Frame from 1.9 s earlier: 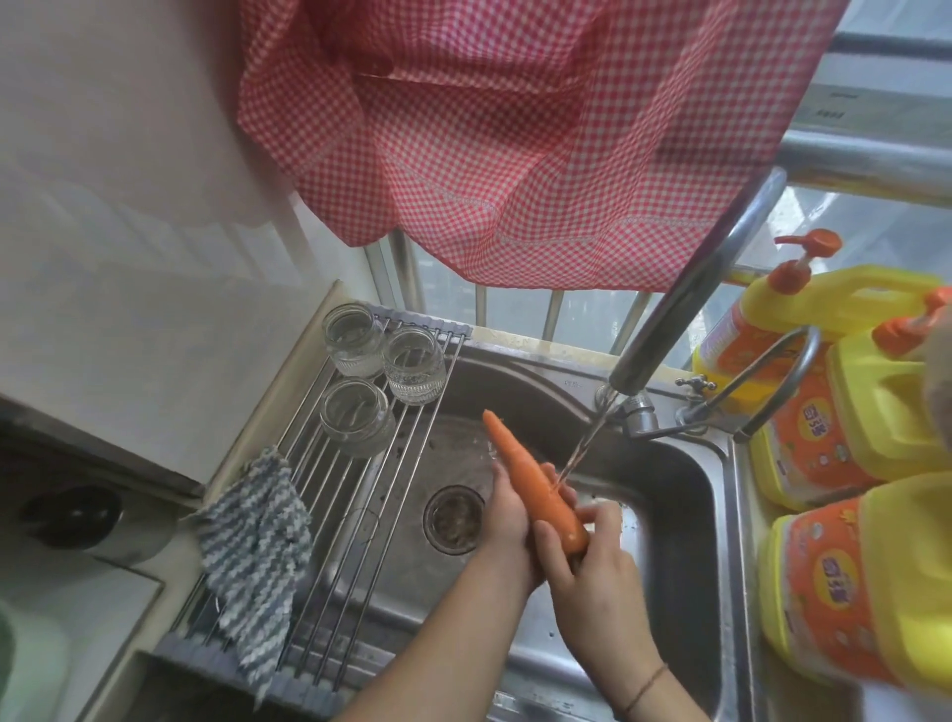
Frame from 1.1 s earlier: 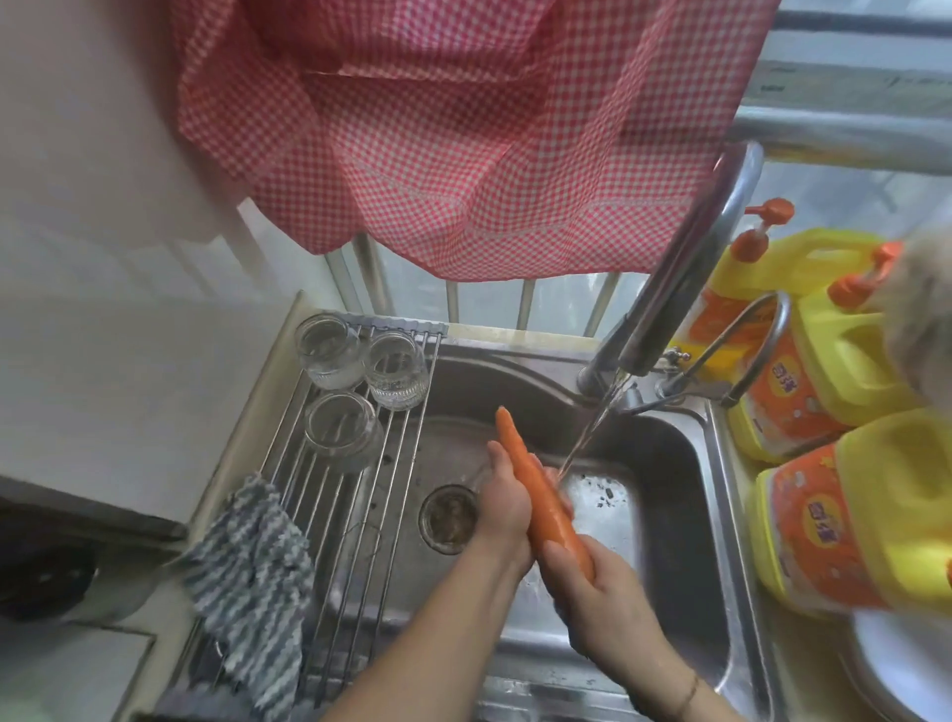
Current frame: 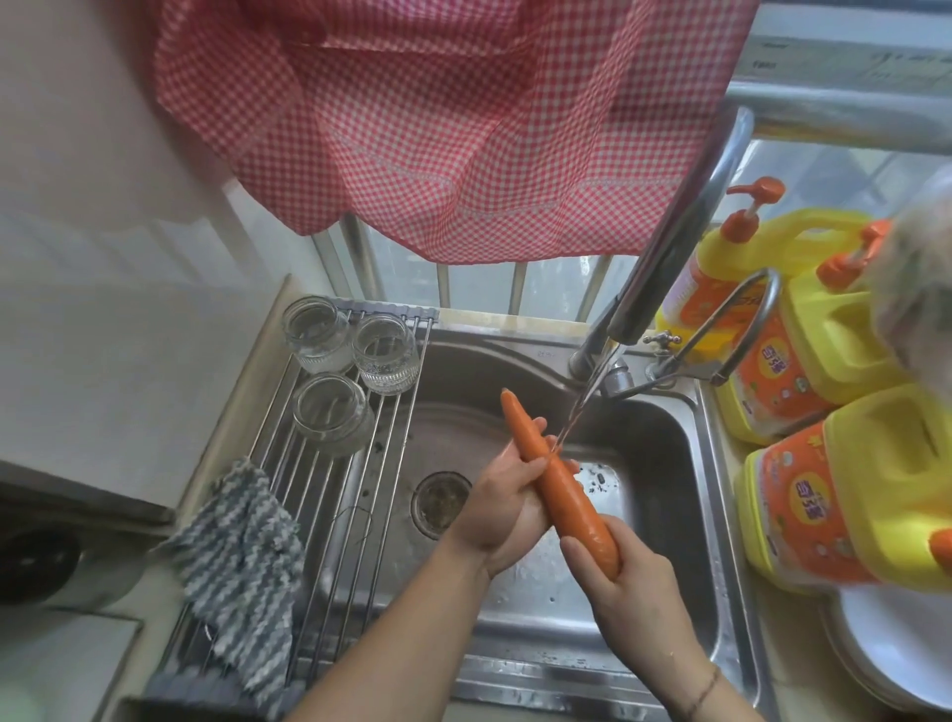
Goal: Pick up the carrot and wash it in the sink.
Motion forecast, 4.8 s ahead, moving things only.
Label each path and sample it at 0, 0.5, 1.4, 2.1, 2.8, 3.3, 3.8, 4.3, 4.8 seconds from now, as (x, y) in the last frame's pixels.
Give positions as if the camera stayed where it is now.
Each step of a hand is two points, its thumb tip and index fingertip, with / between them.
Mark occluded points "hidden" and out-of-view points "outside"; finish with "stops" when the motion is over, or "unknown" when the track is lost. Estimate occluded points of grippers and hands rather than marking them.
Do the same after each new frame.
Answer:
left hand: (551, 458)/(550, 425) (541, 452)/(552, 436) (544, 457)/(551, 439) (547, 463)/(563, 444) (541, 460)/(557, 442) (545, 458)/(560, 436) (552, 445)/(562, 447) (537, 448)/(555, 441) (554, 469)/(569, 458)
right hand: (560, 544)/(572, 546) (563, 551)/(580, 533) (567, 553)/(581, 542) (575, 555)/(587, 540) (574, 531)/(586, 552) (591, 520)/(602, 558) (577, 533)/(604, 474) (591, 502)/(593, 489) (611, 512)/(594, 509)

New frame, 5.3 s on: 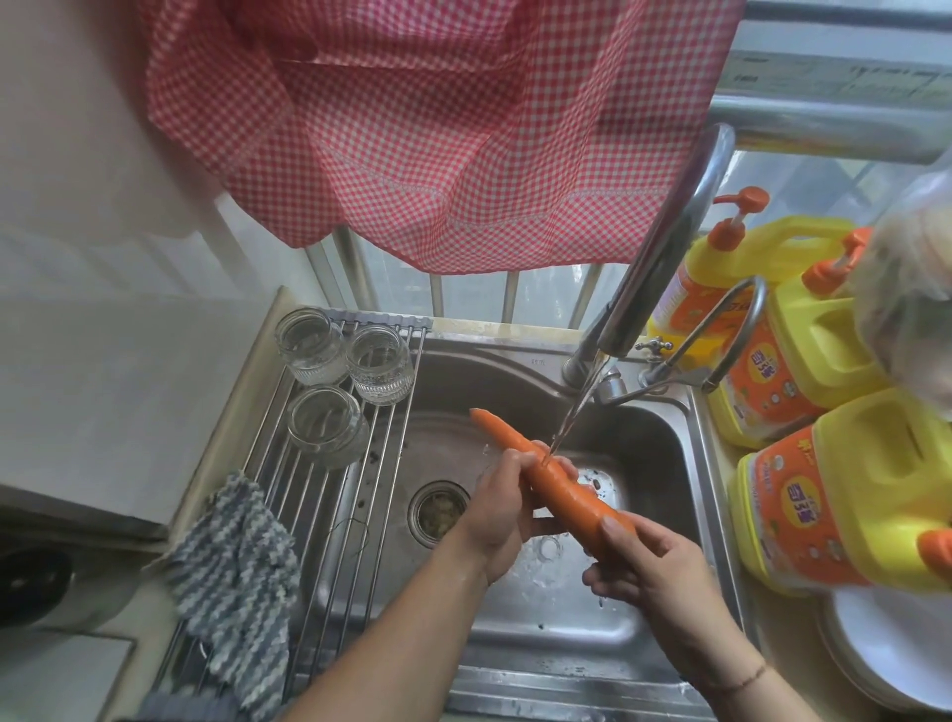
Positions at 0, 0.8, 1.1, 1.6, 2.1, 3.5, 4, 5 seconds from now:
orange carrot: (556, 482) (555, 486) (559, 490) (556, 479) (552, 478) (544, 472) (537, 480) (539, 481)
left hand: (537, 453)/(560, 459) (546, 478)/(560, 467) (558, 480)/(545, 443) (549, 498)/(541, 439) (546, 475)/(537, 438) (535, 468)/(540, 445) (530, 498)/(546, 471) (532, 477)/(548, 469)
right hand: (600, 521)/(589, 512) (598, 527)/(589, 515) (575, 544)/(602, 507) (565, 534)/(594, 493) (559, 531)/(588, 497) (550, 520)/(575, 478) (545, 536)/(566, 497) (546, 534)/(570, 492)

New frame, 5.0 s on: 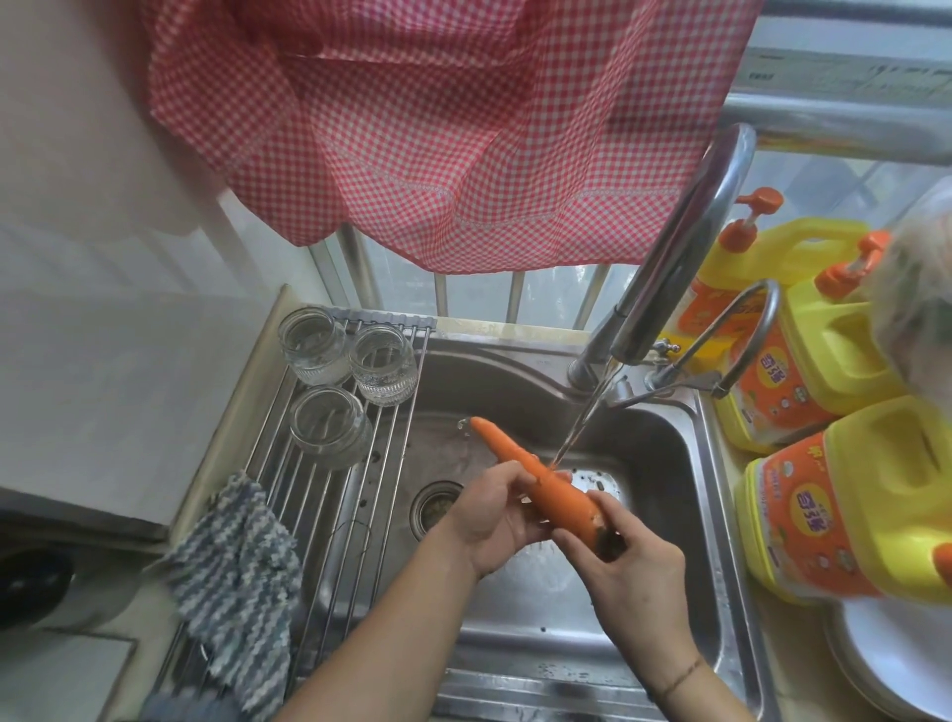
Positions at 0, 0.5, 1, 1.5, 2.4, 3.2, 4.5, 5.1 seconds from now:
left hand: (537, 481)/(553, 473) (540, 491)/(544, 502) (543, 471)/(538, 516) (517, 453)/(549, 475) (528, 454)/(553, 485) (554, 474)/(557, 474) (541, 479)/(531, 495) (539, 475)/(536, 482)
right hand: (551, 540)/(576, 497) (556, 561)/(580, 508) (554, 545)/(583, 493) (540, 557)/(551, 496) (529, 515)/(546, 472) (532, 504)/(544, 468) (528, 509)/(547, 476) (526, 510)/(547, 468)

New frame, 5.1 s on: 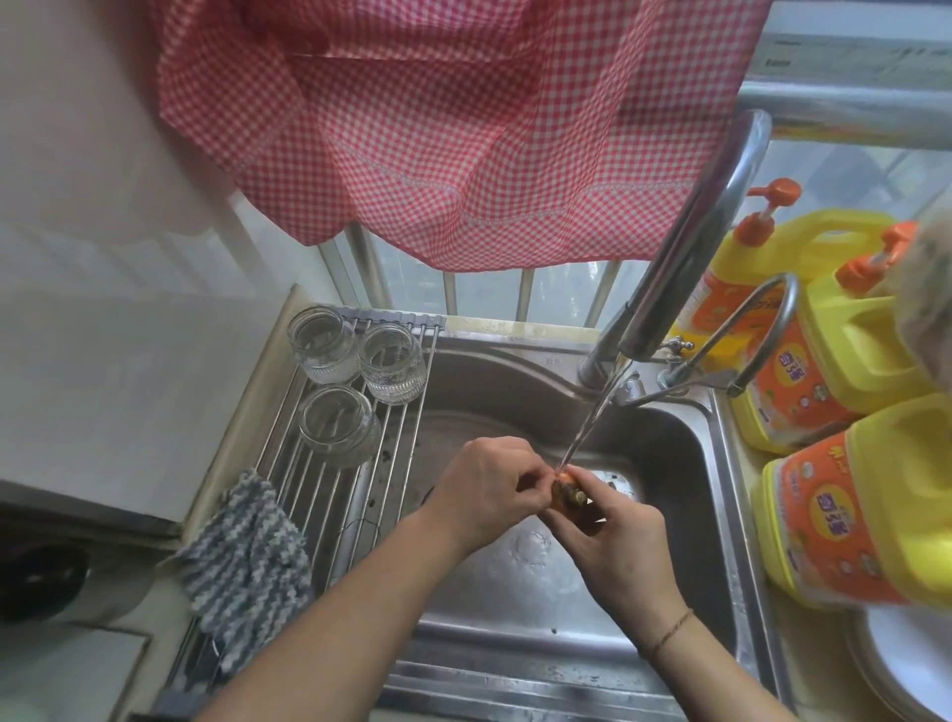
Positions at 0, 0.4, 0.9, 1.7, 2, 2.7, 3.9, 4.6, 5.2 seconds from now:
orange carrot: (559, 488) (553, 485) (554, 483) (610, 577) (607, 565) (611, 575) (578, 510) (581, 507) (569, 508)
left hand: (548, 474)/(546, 482) (559, 470)/(554, 468) (541, 457)/(561, 457) (565, 496)/(566, 483) (563, 481)/(561, 478) (559, 478)/(548, 487) (567, 480)/(565, 498) (566, 488)/(568, 493) (559, 492)/(554, 499)
right hand: (535, 510)/(557, 468) (546, 509)/(559, 464) (530, 509)/(541, 462) (601, 474)/(566, 482) (590, 464)/(561, 488) (586, 459)/(564, 495) (587, 475)/(565, 488) (593, 470)/(570, 489) (582, 476)/(559, 490)

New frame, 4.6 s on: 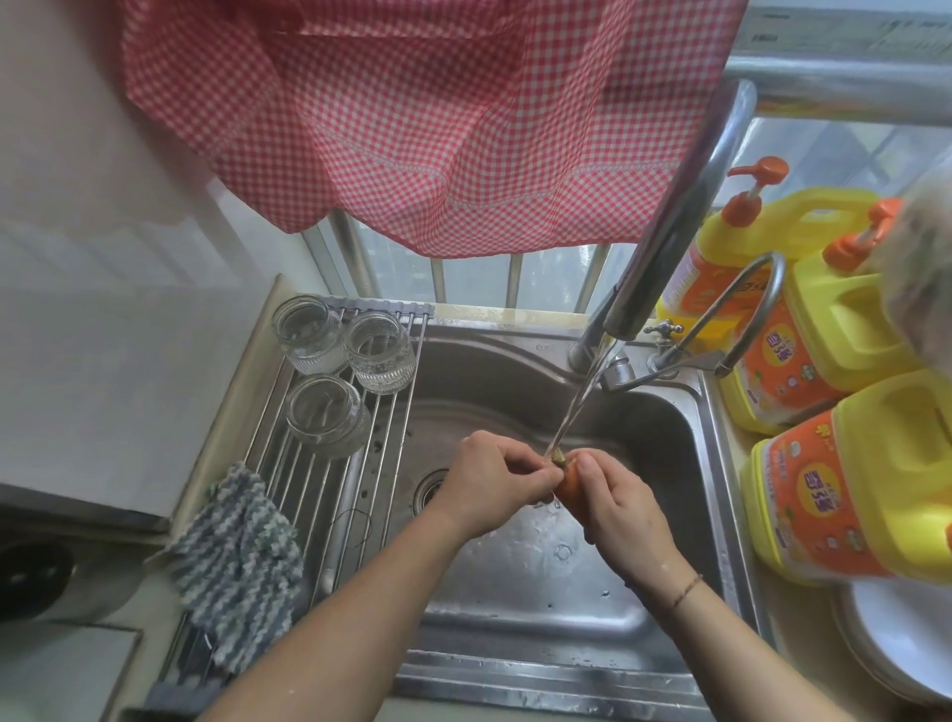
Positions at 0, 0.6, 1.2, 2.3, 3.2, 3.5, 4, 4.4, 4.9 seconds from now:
orange carrot: (571, 491) (560, 492) (576, 521) (608, 579) (611, 594) (607, 590) (610, 582) (611, 577) (608, 569)
right hand: (583, 454)/(560, 474) (572, 460)/(550, 475) (576, 445)/(548, 471) (565, 459)/(547, 498) (558, 475)/(546, 517) (553, 475)/(542, 519) (561, 467)/(547, 510) (564, 464)/(546, 505) (572, 459)/(543, 490)

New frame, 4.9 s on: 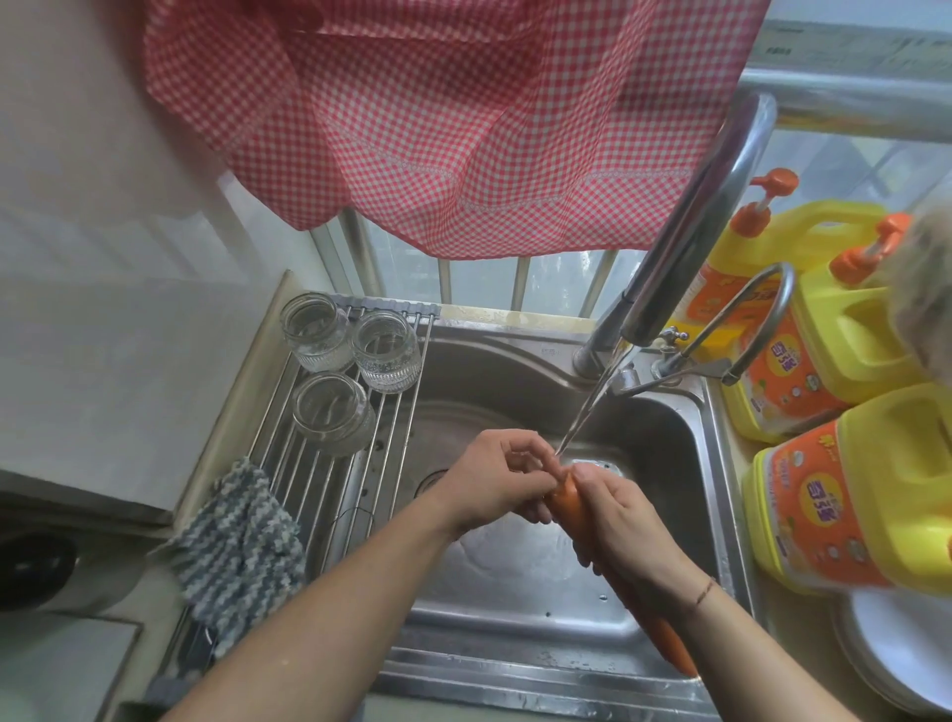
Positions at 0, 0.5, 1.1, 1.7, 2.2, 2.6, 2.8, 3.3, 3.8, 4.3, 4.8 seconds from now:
orange carrot: (611, 573) (607, 568) (606, 572) (601, 562) (605, 564) (610, 565) (608, 566) (606, 564) (564, 494) (566, 483) (568, 482)
left hand: (553, 481)/(556, 475) (549, 479)/(552, 471) (547, 480)/(554, 472) (549, 482)/(546, 469) (540, 490)/(542, 473) (545, 485)/(540, 469) (534, 490)/(538, 474) (544, 473)/(540, 475) (551, 468)/(543, 466) (561, 466)/(563, 460) (553, 475)/(542, 466)
right hand: (577, 463)/(548, 493) (574, 460)/(538, 483) (569, 460)/(546, 502) (565, 455)/(539, 491) (560, 457)/(542, 500) (561, 456)/(541, 500) (556, 459)/(539, 506) (565, 457)/(547, 501) (562, 455)/(548, 488) (576, 463)/(556, 453) (567, 473)/(557, 458)

